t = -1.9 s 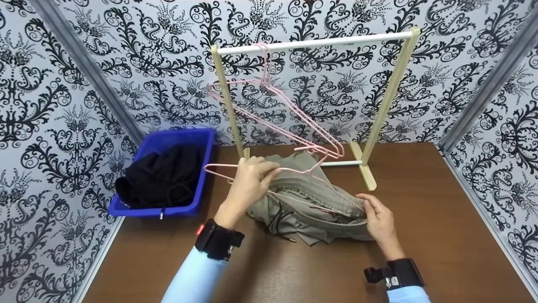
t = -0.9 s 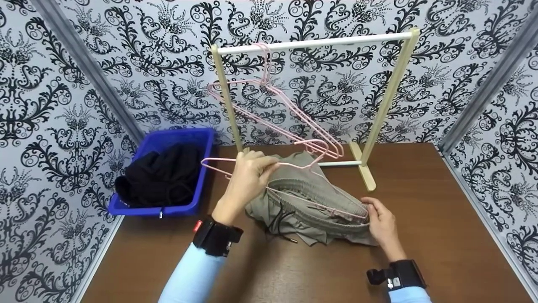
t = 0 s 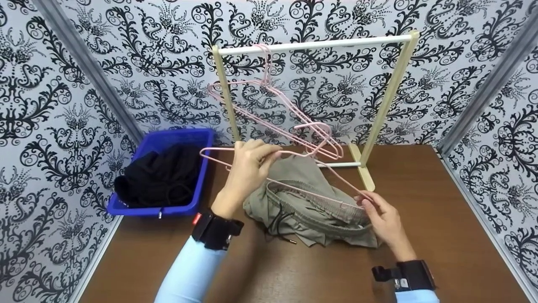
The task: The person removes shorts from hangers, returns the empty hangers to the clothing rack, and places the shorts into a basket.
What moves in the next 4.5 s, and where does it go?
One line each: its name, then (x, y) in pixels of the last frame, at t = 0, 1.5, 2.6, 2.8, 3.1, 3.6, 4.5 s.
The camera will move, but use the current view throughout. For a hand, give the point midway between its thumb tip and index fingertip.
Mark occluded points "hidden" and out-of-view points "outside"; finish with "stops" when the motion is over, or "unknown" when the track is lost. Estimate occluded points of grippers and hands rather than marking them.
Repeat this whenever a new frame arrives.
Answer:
pink plastic hanger: (294, 167) (319, 137) (302, 120) (299, 117) (293, 112) (284, 106) (273, 108)
left hand: (283, 154) (260, 149) (250, 148) (250, 148) (249, 148) (252, 150) (256, 156)
right hand: (362, 200) (382, 190) (374, 162) (370, 157) (366, 150) (356, 137) (334, 135)

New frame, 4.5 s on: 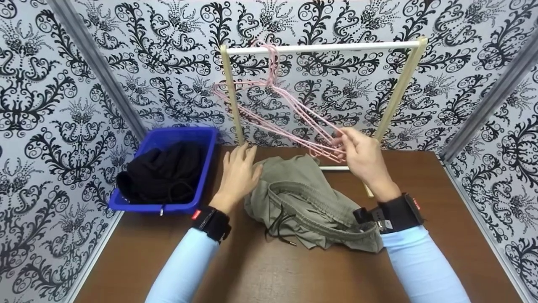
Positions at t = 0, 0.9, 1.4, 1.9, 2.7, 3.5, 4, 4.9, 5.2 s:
left hand: (259, 157) (268, 163) (274, 165) (277, 170) (294, 189) (305, 206) (312, 206) (315, 212) (316, 212)
right hand: (338, 139) (345, 143) (357, 144) (364, 163) (355, 194) (349, 206) (349, 207) stops

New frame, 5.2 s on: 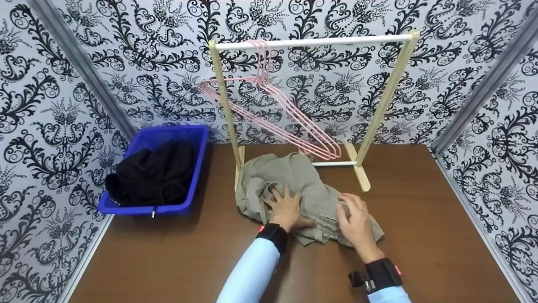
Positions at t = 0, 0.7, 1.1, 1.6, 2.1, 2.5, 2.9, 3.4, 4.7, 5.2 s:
olive green shorts: (300, 200) (295, 201) (291, 204) (289, 211) (292, 212) (292, 211) (288, 207) (281, 198) (254, 170) (233, 157)
left hand: (312, 208) (299, 216) (289, 218) (279, 215) (280, 210) (279, 206) (273, 201) (261, 192) (226, 165) (203, 152)
right hand: (340, 204) (328, 207) (326, 208) (325, 210) (327, 208) (327, 204) (327, 204) (326, 203) (322, 200) (316, 195)

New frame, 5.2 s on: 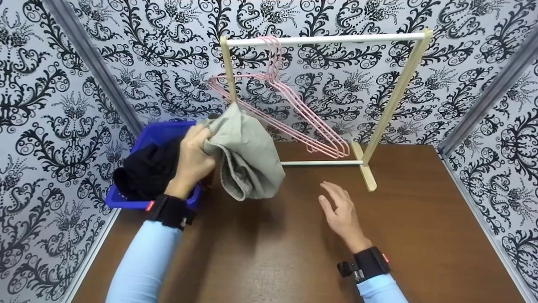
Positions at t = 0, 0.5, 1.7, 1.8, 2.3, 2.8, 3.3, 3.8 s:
olive green shorts: (242, 153) (218, 143) (171, 153) (170, 155) (172, 162) stops
left hand: (212, 148) (194, 134) (152, 158) (153, 159) (169, 167) (182, 180) (185, 178) (178, 169)
right hand: (323, 193) (320, 194) (321, 198) (321, 198) (322, 199) (323, 199) (327, 200) (334, 196)

